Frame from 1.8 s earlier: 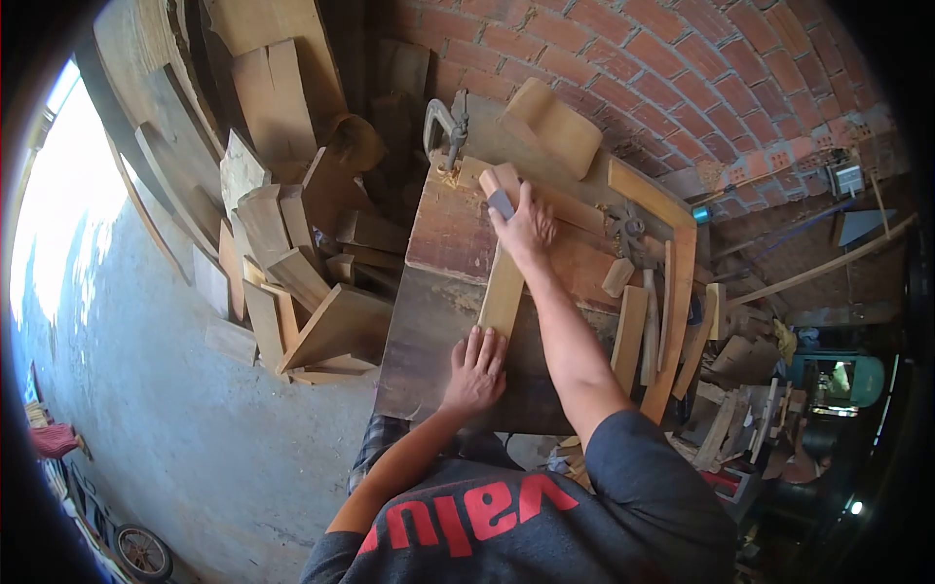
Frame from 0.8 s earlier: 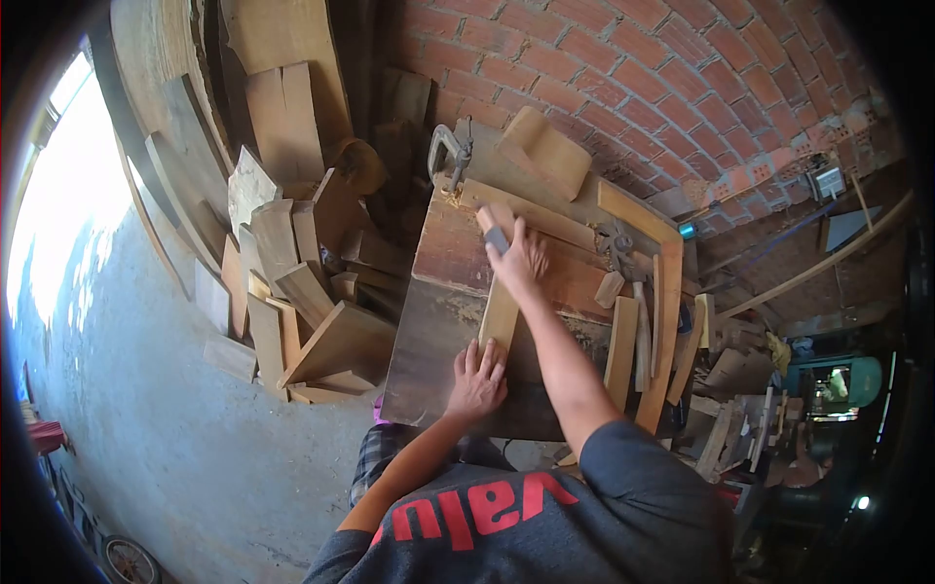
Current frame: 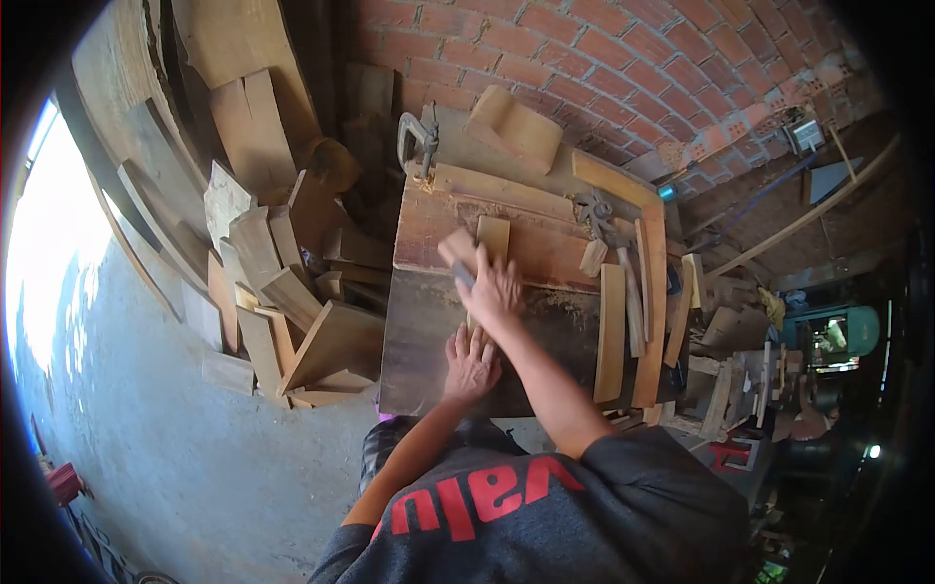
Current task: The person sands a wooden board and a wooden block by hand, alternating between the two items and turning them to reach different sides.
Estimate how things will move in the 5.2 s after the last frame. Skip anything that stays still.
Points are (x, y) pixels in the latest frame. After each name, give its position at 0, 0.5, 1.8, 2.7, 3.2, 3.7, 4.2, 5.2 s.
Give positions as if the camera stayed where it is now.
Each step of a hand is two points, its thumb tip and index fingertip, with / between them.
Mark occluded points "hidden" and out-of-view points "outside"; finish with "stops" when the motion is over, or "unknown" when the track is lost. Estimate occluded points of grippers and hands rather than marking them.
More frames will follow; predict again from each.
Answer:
flat light wooden board: (484, 296) (484, 293) (485, 286) (485, 303) (504, 303) (441, 366) (447, 395) (444, 390)
wooden block wrapped in sandpaper: (467, 264) (471, 250) (471, 204) (559, 338) (557, 339) (560, 354) (545, 392) (540, 375)
left hand: (497, 363)/(491, 334) (497, 364)/(490, 337) (496, 361)/(490, 334) (475, 308)/(455, 293) (478, 337)/(473, 324) (459, 387)/(452, 355) (506, 368)/(484, 361) (502, 357)/(490, 359)
right hand: (461, 282)/(483, 244) (464, 270)/(488, 232) (463, 216)/(489, 189) (540, 350)/(581, 328) (540, 350)/(580, 330) (548, 374)/(583, 347) (529, 412)/(565, 388) (525, 391)/(556, 366)

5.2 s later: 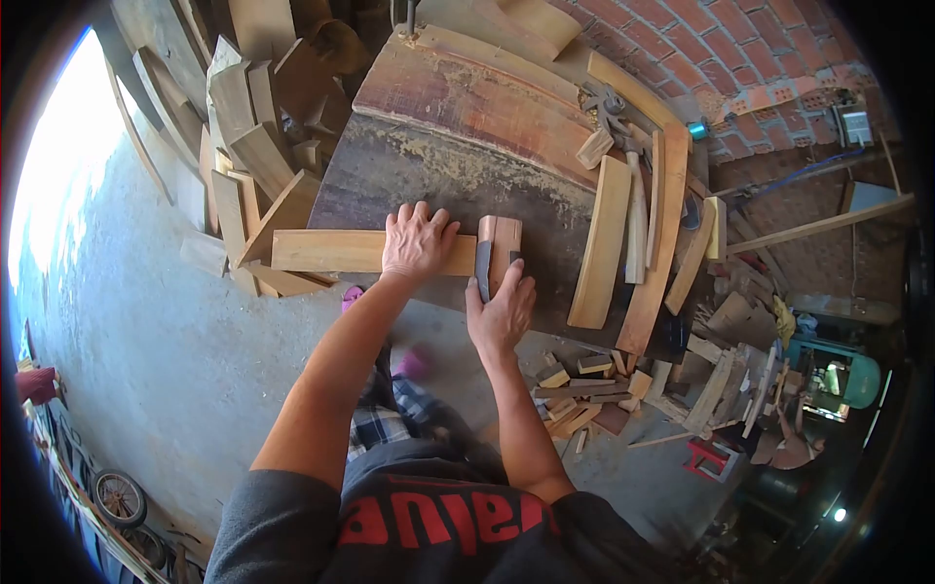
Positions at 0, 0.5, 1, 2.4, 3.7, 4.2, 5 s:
flat light wooden board: (374, 251) (373, 252) (371, 251) (375, 252) (372, 253) (513, 243) (522, 229)
wooden block wrapped in sandpaper: (498, 257) (499, 237) (498, 202) (502, 207) (536, 288) (548, 274) outside
left hand: (453, 224)/(439, 225) (450, 225)/(437, 226) (452, 225)/(439, 226) (449, 224)/(439, 226) (470, 268)/(451, 230) (521, 308)/(524, 187) (476, 211)/(503, 180)
right hand: (474, 273)/(520, 251) (477, 257)/(519, 238) (477, 228)/(520, 210) (479, 235)/(521, 217) (515, 309)/(560, 295) (522, 290)/(572, 286) (376, 119)/outside

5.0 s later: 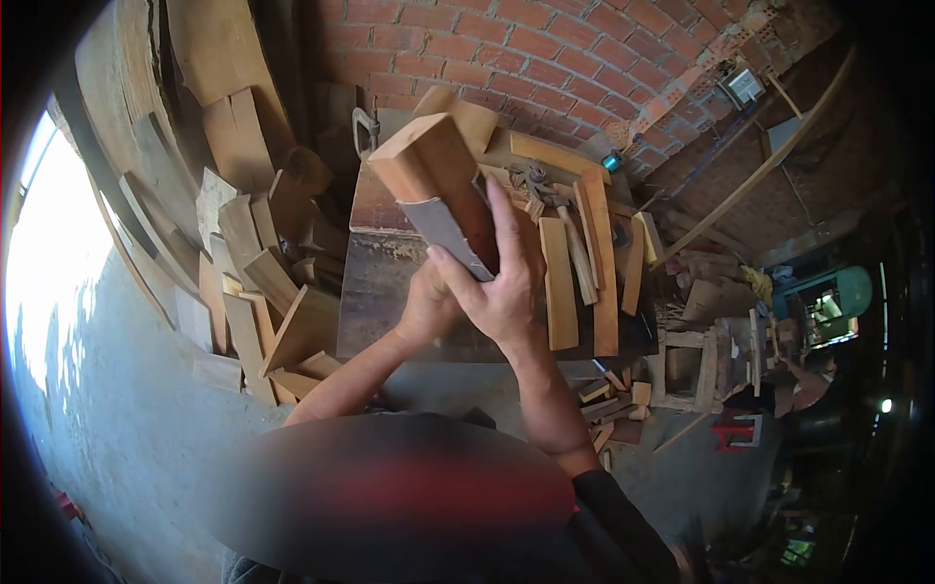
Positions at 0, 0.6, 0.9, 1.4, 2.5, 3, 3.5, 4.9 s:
flat light wooden board: (496, 284) (498, 277) (487, 260) (482, 259) (476, 280) (490, 300) (477, 302) (435, 296)
wooden block wrapped in sandpaper: (446, 204) (543, 257) (524, 249) (516, 221) (531, 204) (543, 274) (506, 287) (425, 186)
left hand: (470, 281)/(480, 261) (493, 296)/(502, 258) (488, 273)/(494, 242) (484, 268)/(490, 239) (496, 278)/(499, 254) (497, 246)/(497, 271) (505, 336)/(459, 260) (448, 283)/(445, 264)
right hand: (437, 250)/(496, 180) (525, 283)/(576, 237) (507, 280)/(551, 234) (501, 250)/(545, 202) (523, 216)/(549, 192) (559, 277)/(545, 261) (506, 314)/(511, 271) (415, 218)/(460, 161)

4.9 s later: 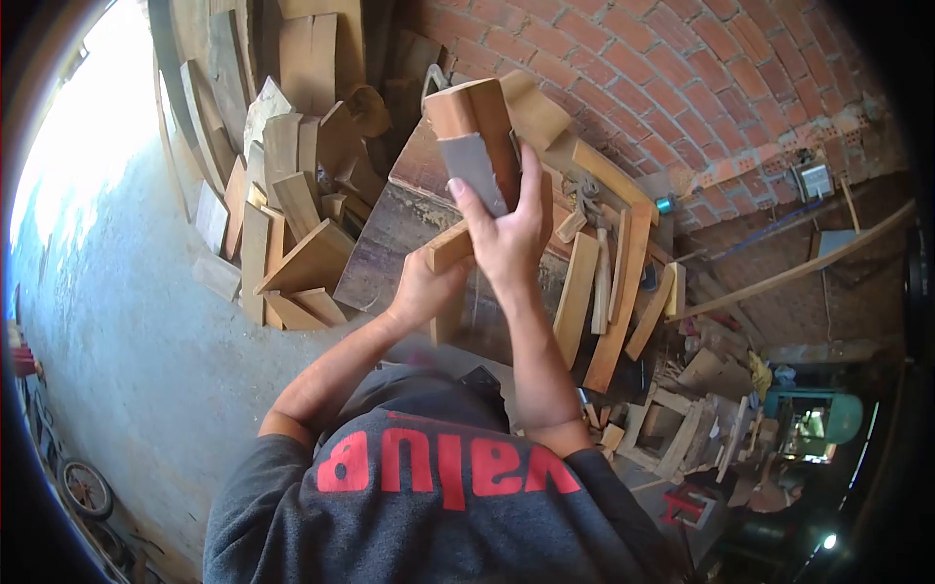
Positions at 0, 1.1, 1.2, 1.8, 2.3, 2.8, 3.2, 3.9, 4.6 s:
flat light wooden board: (449, 272) (420, 307) (407, 298) (402, 290) (407, 293) (413, 307) (407, 293) (396, 293) (398, 283)
wooden block wrapped in sandpaper: (476, 156) (330, 259) (312, 247) (297, 241) (307, 246) (327, 261) (332, 235) (426, 244) (474, 265)
left hand: (467, 264)/(469, 243) (433, 300)/(432, 273) (434, 301)/(435, 276) (434, 299)/(436, 288) (439, 299)/(441, 279) (436, 293)/(436, 270) (434, 300)/(438, 287) (432, 309)/(426, 287) (417, 304)/(420, 289)
right hand: (455, 186)/(521, 144) (335, 275)/(333, 229) (320, 266)/(317, 222) (310, 261)/(304, 220) (318, 269)/(314, 224) (329, 279)/(332, 233) (333, 257)/(343, 213) (417, 258)/(442, 225) (464, 284)/(496, 252)

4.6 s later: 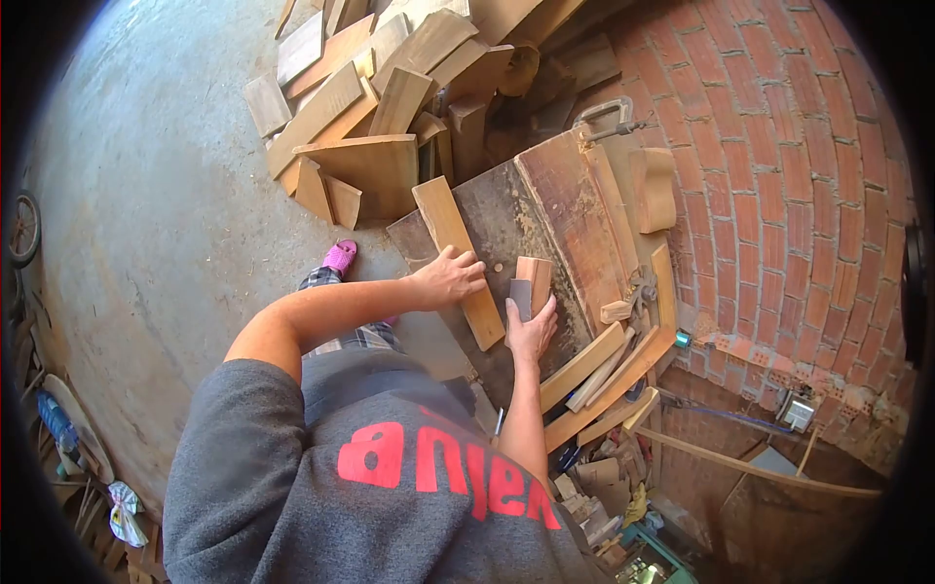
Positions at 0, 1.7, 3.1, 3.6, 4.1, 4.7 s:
wooden block wrapped in sandpaper: (530, 292) (411, 154) (408, 187) (414, 176) (428, 148) (527, 319)
left hand: (461, 292)/(476, 283) (487, 274)/(501, 255) (478, 267)/(496, 260) (501, 282)/(511, 266) (493, 276)/(504, 262) (444, 207)/(444, 187)
right hand: (511, 302)/(555, 296) (402, 189)/(433, 145) (399, 206)/(437, 165) (405, 196)/(445, 158) (417, 172)/(454, 138) (512, 315)/(547, 327)

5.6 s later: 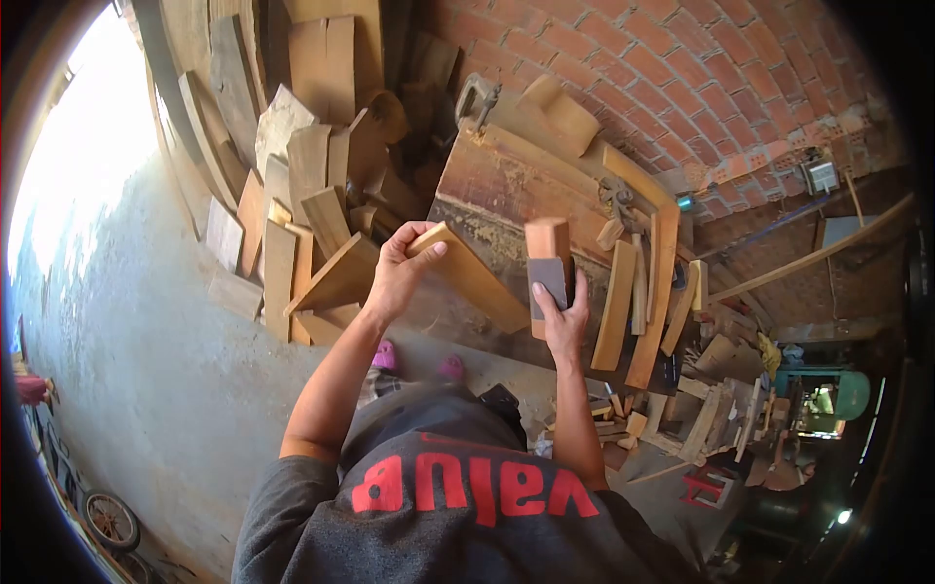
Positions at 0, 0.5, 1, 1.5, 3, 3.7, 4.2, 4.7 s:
flat light wooden board: (470, 274) (517, 271) (559, 282) (606, 280) (480, 313) (492, 310) stops
wooden block wrapped in sandpaper: (549, 274) (547, 281) (592, 275) (662, 250) (505, 284) (567, 279) stops
left hand: (444, 245)/(442, 232) (520, 239)/(518, 223) (565, 265)/(567, 242) (602, 287)/(608, 265) (437, 328)/(434, 318) stops
right hand: (538, 288)/(570, 264) (538, 298)/(571, 264) (586, 288)/(611, 249) (644, 276)/(666, 240) (501, 305)/(528, 274) (547, 293)/(579, 277) stops

